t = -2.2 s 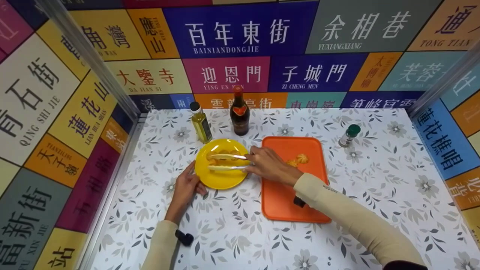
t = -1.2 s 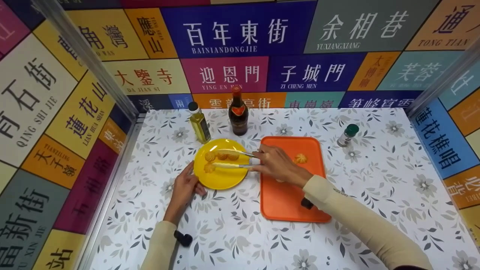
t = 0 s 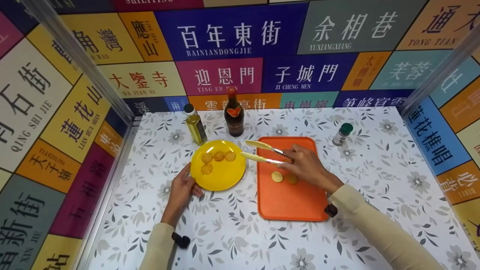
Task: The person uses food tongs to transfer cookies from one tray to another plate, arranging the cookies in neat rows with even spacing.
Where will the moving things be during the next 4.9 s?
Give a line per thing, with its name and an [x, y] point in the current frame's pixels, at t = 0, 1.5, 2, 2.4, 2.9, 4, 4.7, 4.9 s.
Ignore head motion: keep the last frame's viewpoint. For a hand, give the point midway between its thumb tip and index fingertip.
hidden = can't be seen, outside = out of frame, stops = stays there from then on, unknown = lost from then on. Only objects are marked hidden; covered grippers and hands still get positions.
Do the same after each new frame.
metal tongs with yellow tips: [273, 156] [306, 161] [310, 164] [312, 166] [315, 167] [321, 166] stops
right hand: [284, 157] [317, 162] [322, 167] [323, 169] [326, 170] [334, 169] stops

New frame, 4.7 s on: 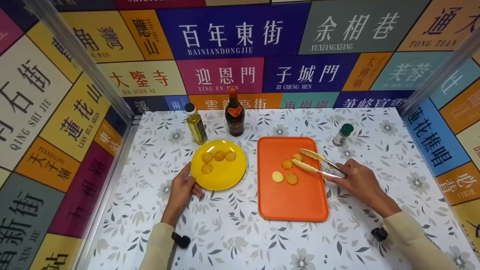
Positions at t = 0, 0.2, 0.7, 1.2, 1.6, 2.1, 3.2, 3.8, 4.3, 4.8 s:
metal tongs with yellow tips: [323, 167] [323, 167] [323, 167] [322, 166] [322, 166] [321, 165] [318, 165] [311, 164] [305, 162] [298, 162]
ridged golden cookie: [298, 157] [298, 157] [298, 157] [298, 157] [298, 156] [297, 155] [293, 155] [285, 155] [280, 154] [273, 154]
right hand: [335, 169] [335, 169] [334, 170] [333, 170] [333, 169] [333, 167] [331, 167] [325, 166] [320, 164] [313, 164]

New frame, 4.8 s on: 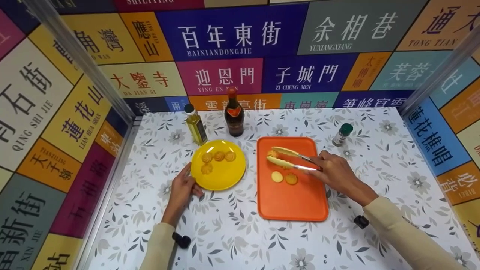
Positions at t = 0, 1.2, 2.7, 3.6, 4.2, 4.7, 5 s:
metal tongs with yellow tips: [298, 162] [281, 162] [263, 164] [254, 168] [249, 171] [246, 168] [245, 168]
ridged golden cookie: [272, 154] [255, 157] [239, 161] [229, 167] [225, 169] [221, 167] [221, 166]
right hand: [312, 164] [296, 163] [276, 164] [266, 167] [260, 170] [257, 168] [255, 167]

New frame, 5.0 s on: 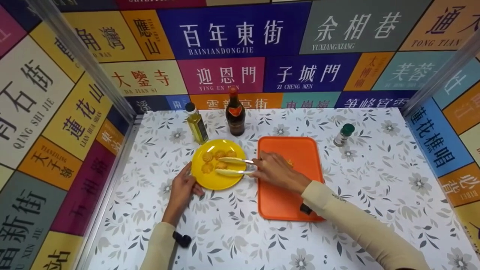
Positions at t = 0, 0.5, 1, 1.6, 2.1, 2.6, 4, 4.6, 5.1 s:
metal tongs with yellow tips: [245, 167] [244, 167] [245, 164] [257, 163] [270, 161] [278, 160] [293, 160] [300, 163] [303, 165]
right hand: [256, 166] [254, 165] [256, 164] [269, 162] [281, 162] [290, 162] [307, 164] [314, 166] [317, 167]

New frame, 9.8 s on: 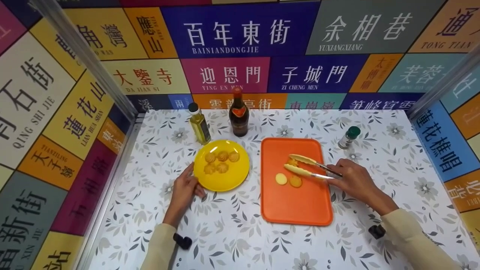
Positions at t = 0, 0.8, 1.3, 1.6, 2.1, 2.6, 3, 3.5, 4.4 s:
metal tongs with yellow tips: [315, 170] [311, 167] [308, 165] [305, 164] [301, 164] [299, 163] [297, 163] [295, 164] [284, 163]
ridged golden cookie: [293, 162] [289, 159] [286, 158] [283, 157] [279, 156] [276, 156] [274, 156] [272, 158] [261, 159]
right hand: [330, 171] [327, 167] [323, 166] [320, 165] [316, 164] [313, 163] [311, 164] [309, 165] [298, 164]

